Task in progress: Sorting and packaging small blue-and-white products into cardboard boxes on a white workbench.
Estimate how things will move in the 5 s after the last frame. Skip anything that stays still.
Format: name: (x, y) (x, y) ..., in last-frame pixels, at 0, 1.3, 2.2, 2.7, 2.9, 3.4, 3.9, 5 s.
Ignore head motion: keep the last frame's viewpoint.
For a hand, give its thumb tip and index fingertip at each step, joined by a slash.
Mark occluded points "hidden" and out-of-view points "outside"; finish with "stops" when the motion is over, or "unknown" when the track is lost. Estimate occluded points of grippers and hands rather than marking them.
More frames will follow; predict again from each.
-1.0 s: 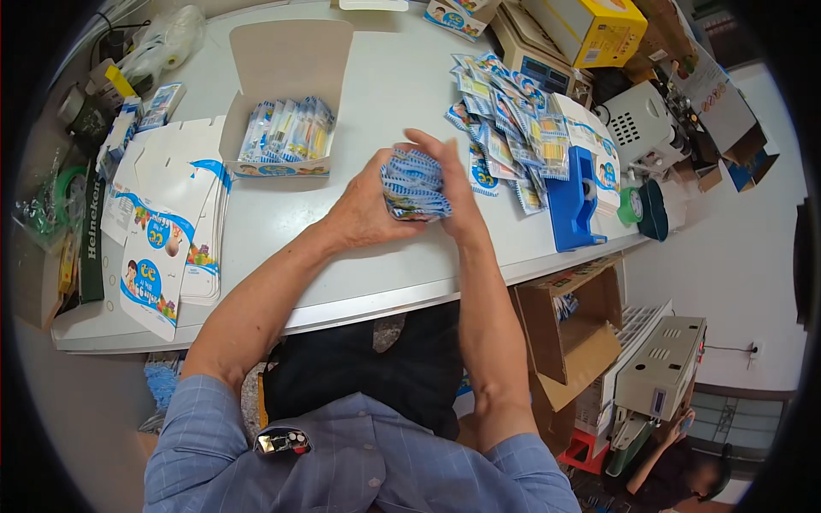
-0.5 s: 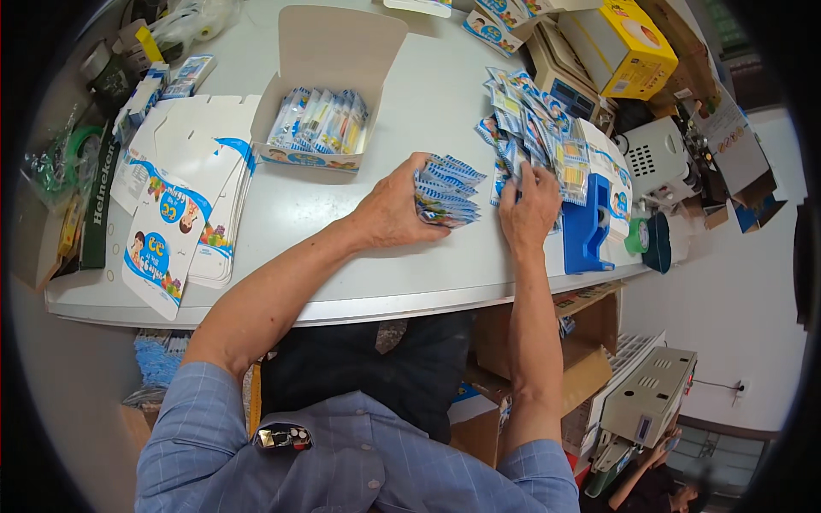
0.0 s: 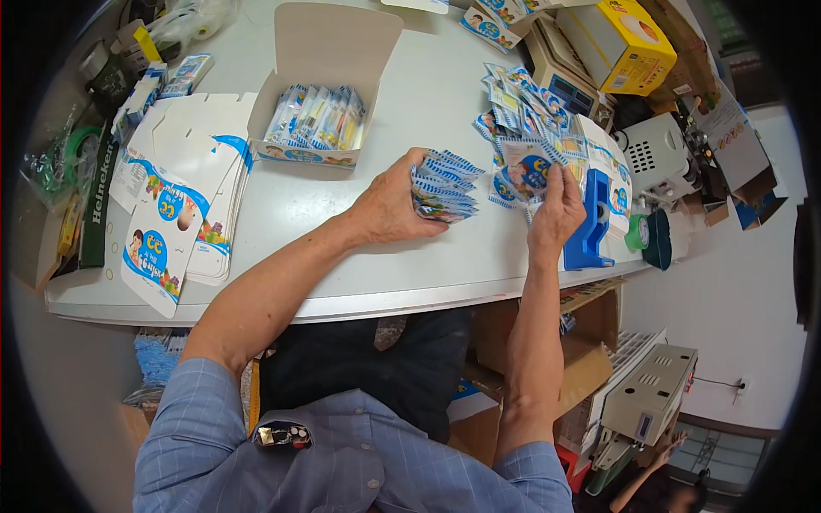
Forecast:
white and blue printed cardboard box: (316, 118) (316, 118) (329, 129) (347, 135) (341, 137) (343, 139) (357, 149) (367, 191)
stack of blue-and-white packets: (444, 186) (450, 202) (337, 101) (352, 125) (356, 130) (363, 133) (360, 141) (368, 196)
left hand: (446, 230)/(434, 167) (444, 251)/(436, 137) (350, 130)/(317, 98) (366, 121)/(344, 74) (370, 126)/(354, 98) (378, 134)/(353, 96) (384, 173)/(383, 146) (330, 164)/(331, 142)
right hand: (557, 171)/(554, 163) (502, 174)/(450, 150) (368, 143)/(355, 138) (374, 148)/(375, 146) (373, 173)/(408, 130) (391, 148)/(406, 124) (405, 163)/(412, 131) (420, 168)/(408, 144)

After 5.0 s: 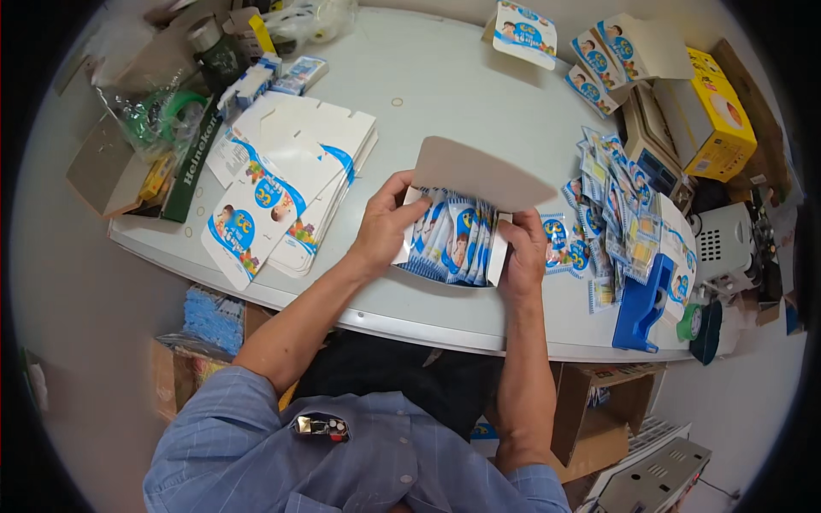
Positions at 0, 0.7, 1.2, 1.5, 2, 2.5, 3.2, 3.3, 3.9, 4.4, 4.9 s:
white and blue printed cardboard box: (453, 233) (450, 247) (454, 247) (457, 246) (457, 241) (457, 236) (450, 239) (452, 236) (457, 234) (464, 232) (473, 239)
left hand: (425, 199)/(429, 179) (415, 274)/(445, 252) (413, 286)/(439, 280) (419, 288)/(440, 285) (418, 292)/(438, 274) (420, 287)/(446, 266) (419, 277)/(434, 262) (416, 273)/(433, 260) (426, 262)/(442, 252) (440, 260)/(456, 249) (453, 269)/(462, 227)
right hand: (505, 223)/(499, 198) (479, 258)/(477, 227) (469, 299)/(446, 283) (460, 306)/(447, 289) (460, 297)/(451, 278) (469, 294)/(464, 272) (510, 307)/(517, 295) (601, 326)/(610, 321) (657, 336)/(649, 337) (636, 361)/(630, 355) (505, 302)/(491, 297)

